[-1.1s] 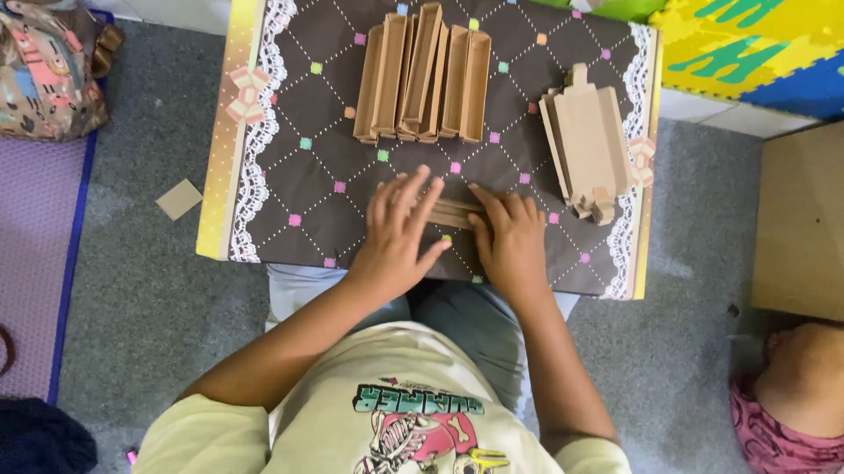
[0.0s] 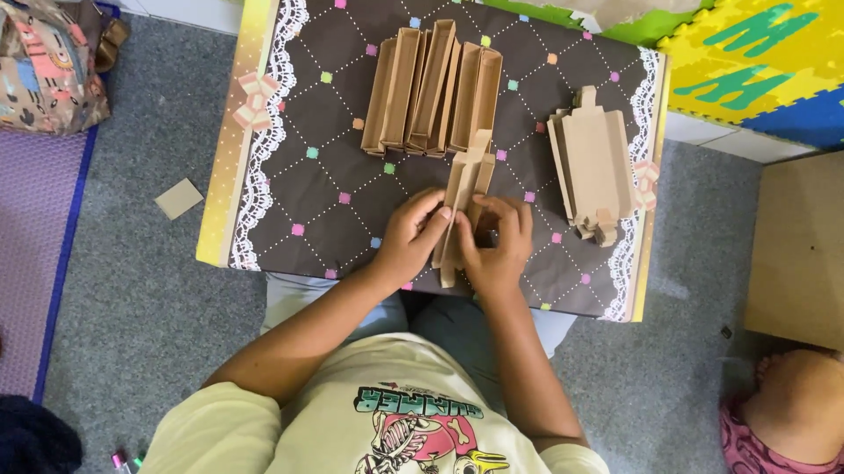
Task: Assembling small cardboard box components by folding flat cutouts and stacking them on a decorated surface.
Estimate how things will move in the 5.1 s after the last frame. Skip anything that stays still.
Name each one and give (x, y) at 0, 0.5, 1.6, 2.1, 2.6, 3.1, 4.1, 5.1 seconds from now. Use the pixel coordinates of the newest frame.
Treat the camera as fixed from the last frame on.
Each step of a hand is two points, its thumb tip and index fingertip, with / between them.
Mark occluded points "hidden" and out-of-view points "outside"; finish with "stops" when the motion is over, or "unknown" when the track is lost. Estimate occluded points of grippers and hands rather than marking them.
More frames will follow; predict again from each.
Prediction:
brown cardboard box cutout: (464, 211) (453, 223) (458, 257) (459, 263) (460, 264) (454, 260) (446, 265) (448, 262)
left hand: (452, 208)/(462, 198) (461, 220)/(451, 184) (454, 208)/(455, 204) (450, 216)/(454, 199) (457, 221)/(457, 203) (450, 209)/(449, 200) (460, 216)/(461, 210) (449, 217)/(458, 210)
right hand: (463, 212)/(480, 200) (460, 227)/(473, 210) (479, 210)/(477, 205) (477, 218)/(478, 190) (471, 218)/(471, 210) (453, 237)/(463, 206) (458, 224)/(468, 219) (463, 224)/(462, 217)

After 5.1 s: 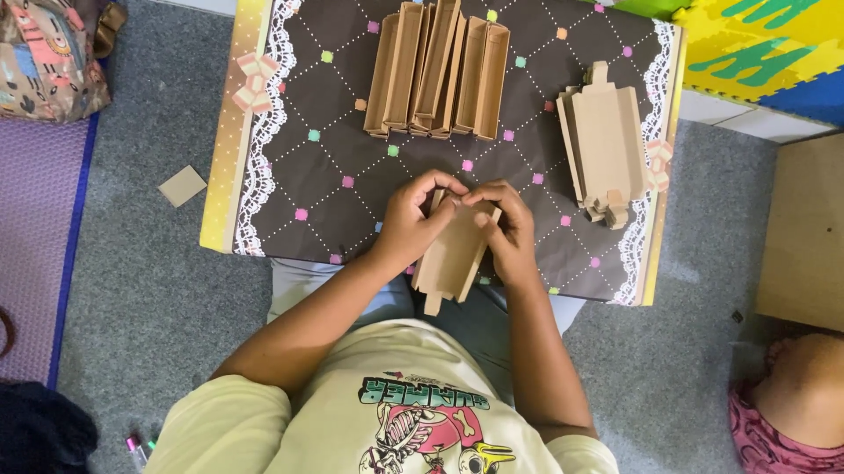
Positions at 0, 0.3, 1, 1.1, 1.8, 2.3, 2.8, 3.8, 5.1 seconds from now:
brown cardboard box cutout: (454, 248) (456, 248) (455, 247) (455, 247) (482, 212) (485, 214) (484, 216) (490, 222) (512, 193)
left hand: (454, 202)/(464, 193) (457, 201)/(468, 192) (458, 202)/(471, 192) (462, 204)/(470, 193) (462, 219)/(469, 162) (461, 215)/(477, 179) (460, 217)/(478, 184) (459, 225)/(478, 191) (437, 187)/(452, 169)
right hand: (469, 208)/(468, 201) (465, 209)/(476, 199) (467, 211)/(483, 195) (466, 212)/(482, 192) (505, 189)/(530, 171) (537, 183)/(542, 172) (521, 187)/(533, 176) (553, 182)/(558, 179) (558, 185)/(581, 186)

